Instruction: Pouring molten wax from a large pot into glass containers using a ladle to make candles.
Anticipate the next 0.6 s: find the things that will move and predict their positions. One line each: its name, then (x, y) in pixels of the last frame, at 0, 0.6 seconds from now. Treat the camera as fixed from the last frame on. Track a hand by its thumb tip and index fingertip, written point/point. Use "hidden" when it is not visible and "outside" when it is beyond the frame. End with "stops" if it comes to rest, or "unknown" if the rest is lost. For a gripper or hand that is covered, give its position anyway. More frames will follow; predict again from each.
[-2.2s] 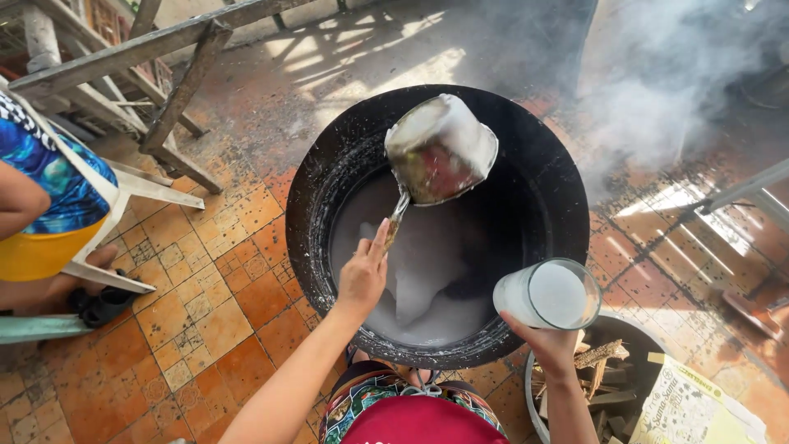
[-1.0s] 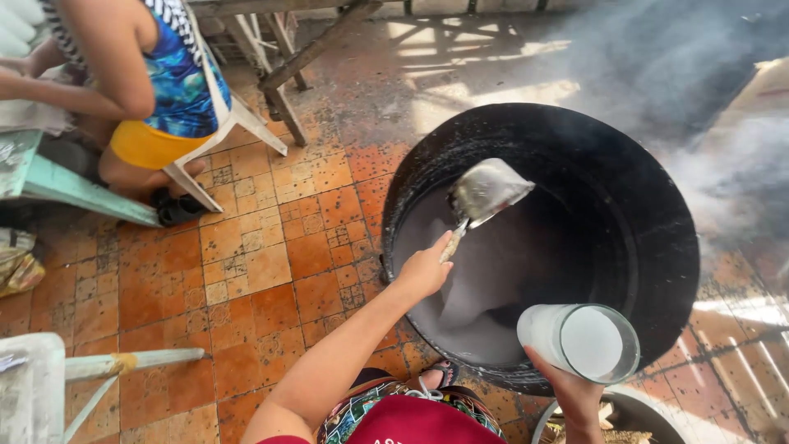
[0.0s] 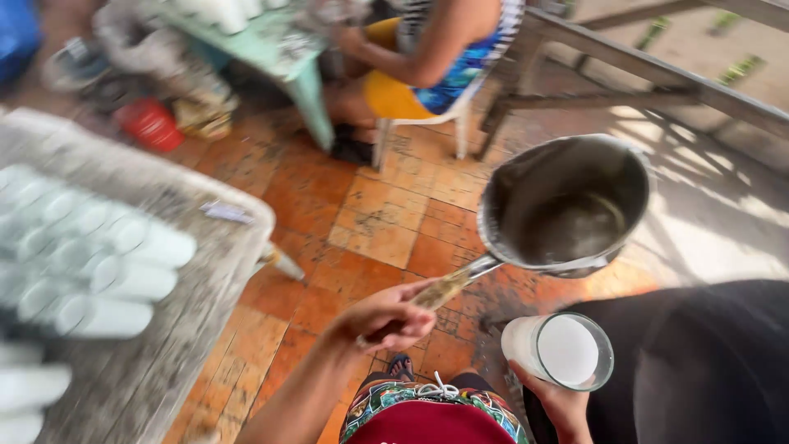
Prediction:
metal ladle with wrapped handle: (561, 207) (214, 284)
tall clear candle glass: (557, 350) (345, 189)
left hand: (429, 322)/(461, 292) (253, 407)/(245, 378)
right hand: (515, 365)/(557, 332) (341, 219)/(341, 166)

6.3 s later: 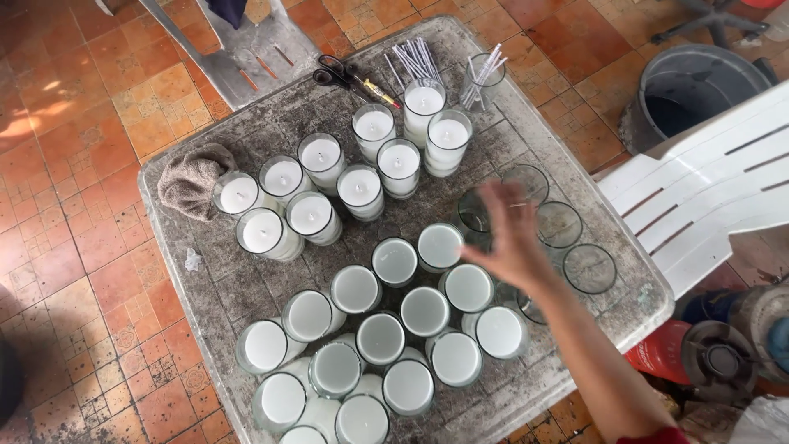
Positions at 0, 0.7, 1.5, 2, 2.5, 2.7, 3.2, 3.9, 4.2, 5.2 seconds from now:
tall clear candle glass: (533, 302) (534, 303) (557, 392) outside outside outside outside outside outside outside
right hand: (458, 252)/(483, 180) (519, 331)/(559, 306) (520, 404)/(566, 371) outside outside outside outside outside outside outside

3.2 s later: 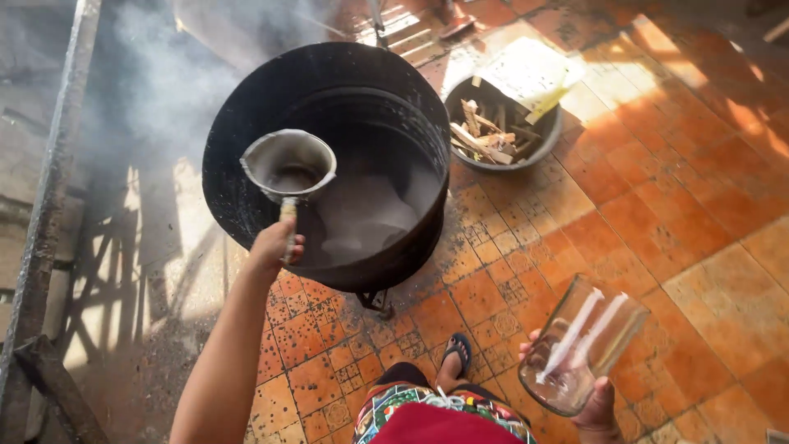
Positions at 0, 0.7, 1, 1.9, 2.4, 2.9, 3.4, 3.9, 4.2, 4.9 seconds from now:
metal ladle with wrapped handle: (288, 168) (360, 155) (299, 151) (357, 127) (311, 81) (249, 47) (240, 41) (243, 28) (235, 17) (219, 4)
tall clear candle glass: (582, 345) (448, 130) (435, 98) (407, 48) (393, 64) (347, 82) (329, 97) (329, 97) (329, 99) (331, 106)
left hand: (294, 220)/(297, 225) (360, 191)/(354, 191) (319, 185)/(307, 183) (370, 155)/(370, 160) (335, 132)/(330, 138) (286, 122)/(280, 126) (281, 124)/(273, 128) (288, 116)/(276, 115) (284, 108)/(265, 108) (271, 104)/(238, 106)
right hand: (604, 381)/(542, 329) (449, 146)/(427, 132) (416, 126)/(422, 92) (394, 64)/(385, 12) (382, 86)/(382, 42) (347, 97)/(344, 62) (333, 113)/(325, 78) (332, 112)/(321, 75) (336, 114)/(325, 79) (338, 121)/(325, 84)

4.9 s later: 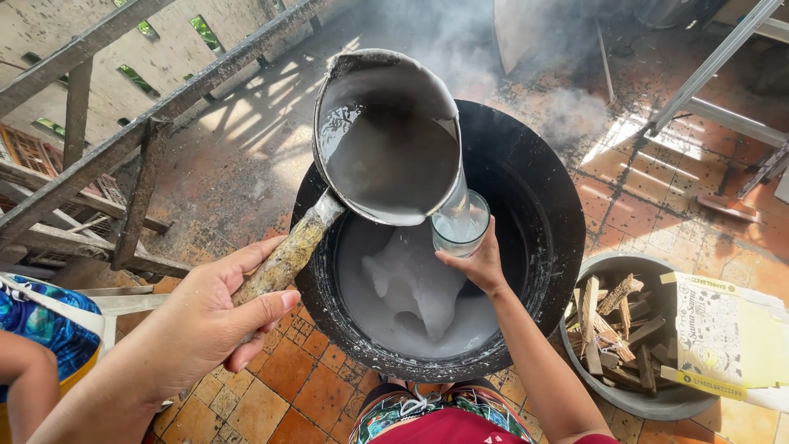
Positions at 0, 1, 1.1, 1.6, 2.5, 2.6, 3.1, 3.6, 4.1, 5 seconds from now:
metal ladle with wrapped handle: (387, 139) (386, 126) (385, 127) (381, 125) (376, 125) (376, 125) (381, 125) (391, 128) (367, 107) (408, 113)
tall clear candle glass: (460, 223) (459, 228) (460, 229) (458, 231) (453, 225) (452, 224) (452, 224) (459, 233) (527, 203) (578, 198)
left hand: (294, 295)/(301, 235) (289, 307)/(297, 232) (287, 310)/(293, 235) (278, 325)/(282, 237) (268, 340)/(269, 241) (268, 340)/(269, 241) (269, 345)/(266, 245) (266, 335)/(277, 250) (243, 318)/(260, 245) (311, 303)/(318, 235)
right hand: (438, 254)/(471, 210) (437, 262)/(466, 215) (438, 263)/(466, 216) (436, 266)/(467, 217) (429, 264)/(462, 205) (428, 264)/(460, 204) (428, 265)/(458, 208) (432, 273)/(455, 215) (491, 244)/(532, 183) (530, 228)/(599, 182)

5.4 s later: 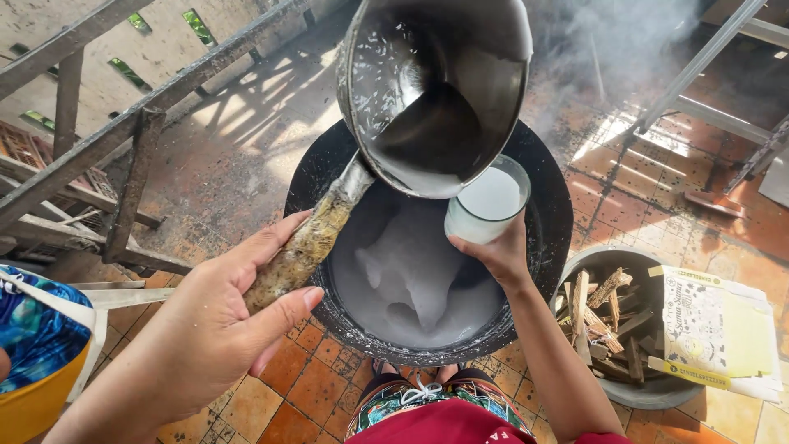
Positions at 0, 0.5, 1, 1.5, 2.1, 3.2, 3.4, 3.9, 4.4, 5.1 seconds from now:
metal ladle with wrapped handle: (434, 94) (437, 95) (447, 93) (421, 168) (395, 217) (392, 284) (411, 264) (464, 252) (400, 284) (397, 304)
tall clear candle glass: (487, 201) (475, 205) (485, 218) (542, 290) (577, 323) (566, 362) (580, 340) (603, 315) (568, 301) (521, 294)
left hand: (314, 300)/(314, 214) (312, 312)/(311, 219) (301, 291)/(317, 223) (371, 253)/(371, 236) (374, 299)/(375, 262) (370, 325)/(372, 320) (374, 312)/(378, 292) (403, 293)/(407, 285) (382, 308)/(379, 304) (395, 303)/(376, 294)
right hand: (454, 237)/(500, 183) (444, 242)/(486, 185) (452, 252)/(482, 201) (508, 315)/(538, 279) (535, 348)/(546, 323) (523, 385)/(558, 335) (539, 365)/(567, 318) (558, 338)/(587, 298) (536, 331)/(549, 271) (504, 335)/(504, 289)

